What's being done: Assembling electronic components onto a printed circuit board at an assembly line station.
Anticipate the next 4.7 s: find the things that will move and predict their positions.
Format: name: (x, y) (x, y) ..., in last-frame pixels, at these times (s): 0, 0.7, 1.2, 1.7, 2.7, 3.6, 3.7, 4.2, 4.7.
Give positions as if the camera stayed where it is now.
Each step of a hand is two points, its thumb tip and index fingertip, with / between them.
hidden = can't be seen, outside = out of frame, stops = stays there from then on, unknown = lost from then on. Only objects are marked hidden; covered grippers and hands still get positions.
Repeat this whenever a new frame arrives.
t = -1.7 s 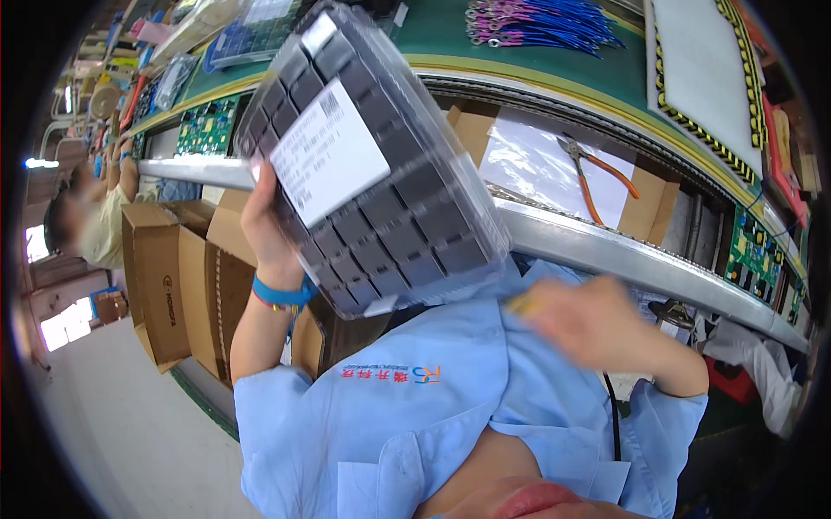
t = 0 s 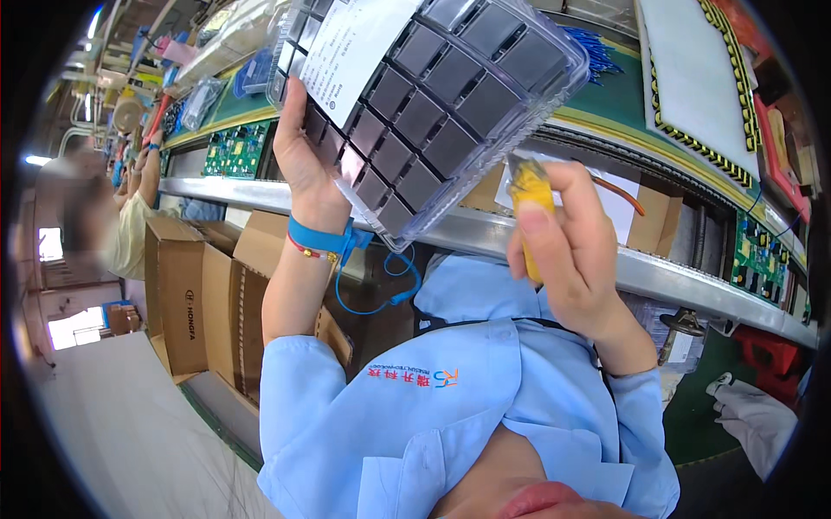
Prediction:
clear plastic tray of black relays: (415, 97) (428, 3) outside outside outside stops
clear plastic tray of black relays: hidden hidden hidden hidden (284, 372) hidden hidden hidden (234, 351)
yellow utility knife: (531, 201) (456, 228) (619, 196) (614, 203) (612, 198) (514, 210) (512, 210) (469, 220) (572, 218)
left hand: (295, 83)/(336, 60) outside outside outside (279, 391)/(276, 390) (358, 175)/(370, 173) (349, 176)/(362, 175) (291, 202)/(304, 200) (213, 375)/(224, 355)
right hand: (532, 211)/(519, 182) (457, 234)/(459, 211) (632, 186)/(611, 172) (608, 206)/(597, 190) (598, 198)/(590, 181) (508, 228)/(523, 207) (507, 228)/(520, 206) (467, 245)/(478, 215) (567, 235)/(558, 209)

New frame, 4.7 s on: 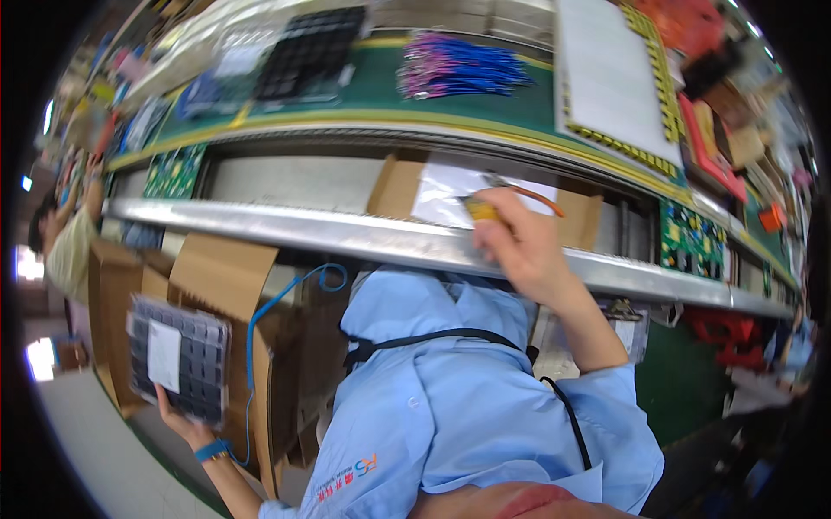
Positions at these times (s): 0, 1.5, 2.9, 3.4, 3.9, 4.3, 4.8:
clear plastic tray of black relays: (179, 359) (307, 254) (288, 98) (331, 81) outside outside outside
yellow utility knife: (482, 211) (583, 255) (423, 211) (422, 178) (471, 188) (522, 209) (522, 240)
left hand: (159, 381)/(169, 363) (245, 271)/(255, 232) (197, 98)/(231, 74) (236, 79)/(272, 56) outside outside outside
right hand: (477, 227)/(468, 205) (572, 268)/(568, 268) (409, 231)/(410, 205) (407, 187)/(397, 176) (461, 211)/(460, 207) (529, 217)/(532, 212) (523, 247)/(523, 234)

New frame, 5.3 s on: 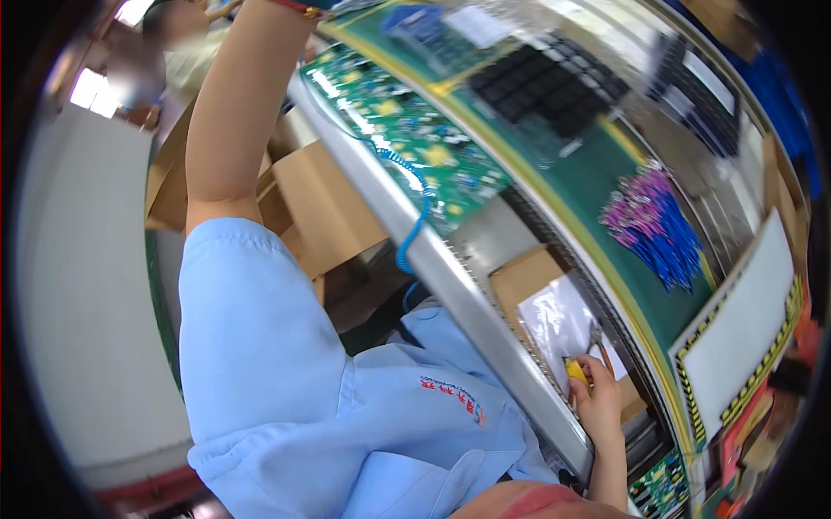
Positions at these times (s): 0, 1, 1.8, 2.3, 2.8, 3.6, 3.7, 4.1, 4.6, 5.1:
yellow utility knife: (575, 372) (559, 362) hidden hidden hidden hidden hidden hidden hidden hidden
long green circuit board panel: (396, 130) (445, 181) (512, 254) stops
black cube relay: hidden hidden hidden (612, 365) (575, 382) stops
black cube relay: hidden hidden hidden (620, 390) (616, 398) (610, 410) (610, 410) (596, 415) (595, 409) (588, 406)
black cube relay: hidden hidden hidden hidden hidden hidden hidden hidden (541, 330) (542, 300)
left hand: outside (384, 123)/(370, 93) (507, 125)/(529, 100) (529, 106)/(561, 89) (542, 119)/(583, 96) (523, 340)/(558, 327) (521, 341)/(555, 329) (518, 342)/(553, 333) (531, 363)/(569, 328) (543, 319)/(560, 280)
right hand: (575, 382)/(580, 360) (597, 200)/(604, 167) (594, 109)/(598, 97) (597, 381)/(618, 347) (564, 398)/(591, 359) (584, 419)/(612, 389) (588, 420)/(610, 393) (588, 429)/(601, 403) (589, 427)/(607, 397) (580, 423)/(602, 393)

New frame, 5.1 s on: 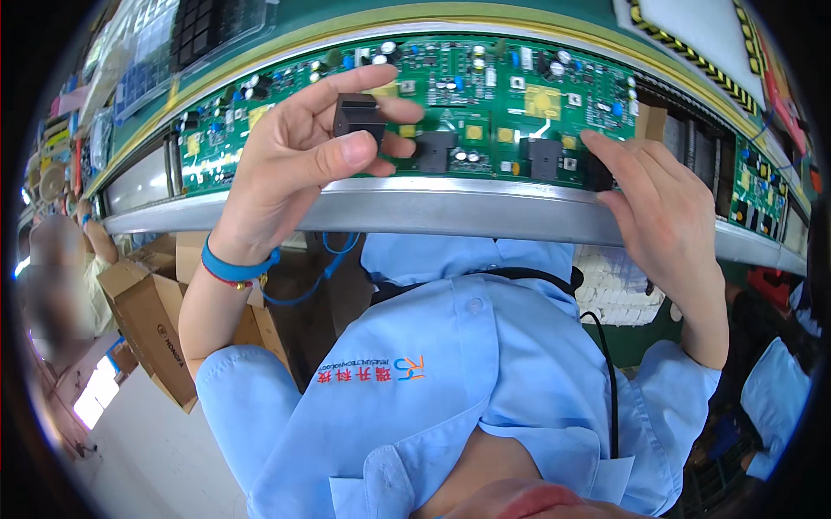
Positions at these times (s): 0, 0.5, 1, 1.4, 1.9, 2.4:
black cube relay: (358, 121) (363, 151) (367, 152) stops
left hand: (369, 139)/(389, 77) (362, 176)/(376, 126) (361, 185)/(373, 132) (370, 179)/(379, 128) outside outside
right hand: (609, 197)/(594, 139) (614, 199)/(602, 147) (610, 194)/(600, 148) (613, 193)/(605, 149) (591, 196)/(588, 154) (609, 192)/(608, 151)

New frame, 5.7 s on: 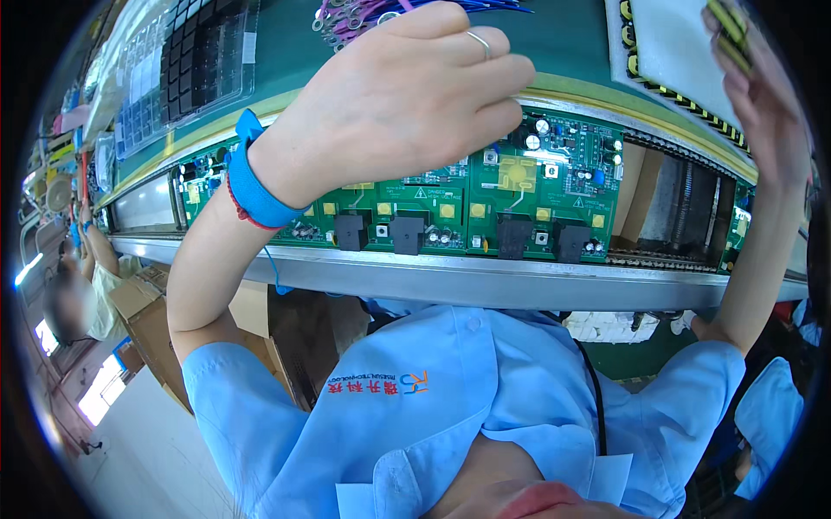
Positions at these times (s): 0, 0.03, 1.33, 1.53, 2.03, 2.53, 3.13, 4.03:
long green circuit board panel: (340, 195) (340, 195) (340, 195) (340, 195) (340, 195) (340, 195) (340, 195) (407, 182)
blue wire with pink ring terminal: (410, 6) (410, 7) (711, 124) stops
blue wire with pink ring terminal: hidden hidden (359, 46) (316, 141) (315, 87) (388, 59) (559, 38) (559, 38)
small yellow and black transformer: (720, 32) (720, 32) (610, 147) hidden hidden hidden hidden (721, 190)
small yellow and black transformer: (728, 67) (728, 67) (648, 151) (630, 168) (528, 162) (489, 128) (454, 130) hidden
left hand: (479, 91)/(486, 89) (472, 109)/(478, 103) (314, 64)/(302, 56) (314, 117)/(306, 116) (305, 123)/(304, 125) (319, 108)/(302, 111) (149, 138)/(136, 117) (211, 188)/(217, 212)

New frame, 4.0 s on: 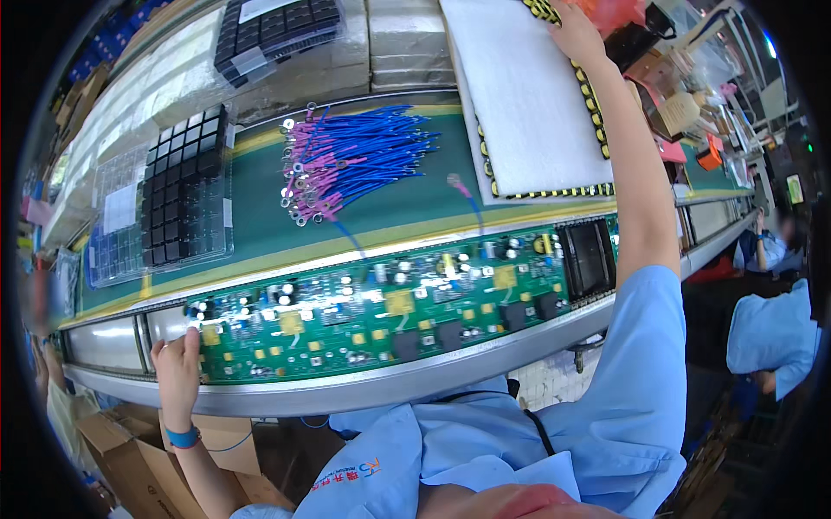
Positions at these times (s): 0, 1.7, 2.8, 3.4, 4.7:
long green circuit board panel: (357, 318) (464, 296) stops
blue wire with pink ring terminal: hidden hidden (342, 271) (301, 201) (321, 206)
small yellow and black transformer: (551, 16) (563, 100) (436, 265) (428, 269) (428, 269)
left hand: (190, 325)/(192, 350) (342, 98)/(348, 87) (340, 232)/(335, 235) (340, 258)/(331, 259) (345, 271)/(334, 272)
right hand: (563, 26)/(563, 8) (580, 120)/(553, 87) (450, 277)/(435, 253) (450, 279)/(440, 263) (450, 282)/(438, 267)

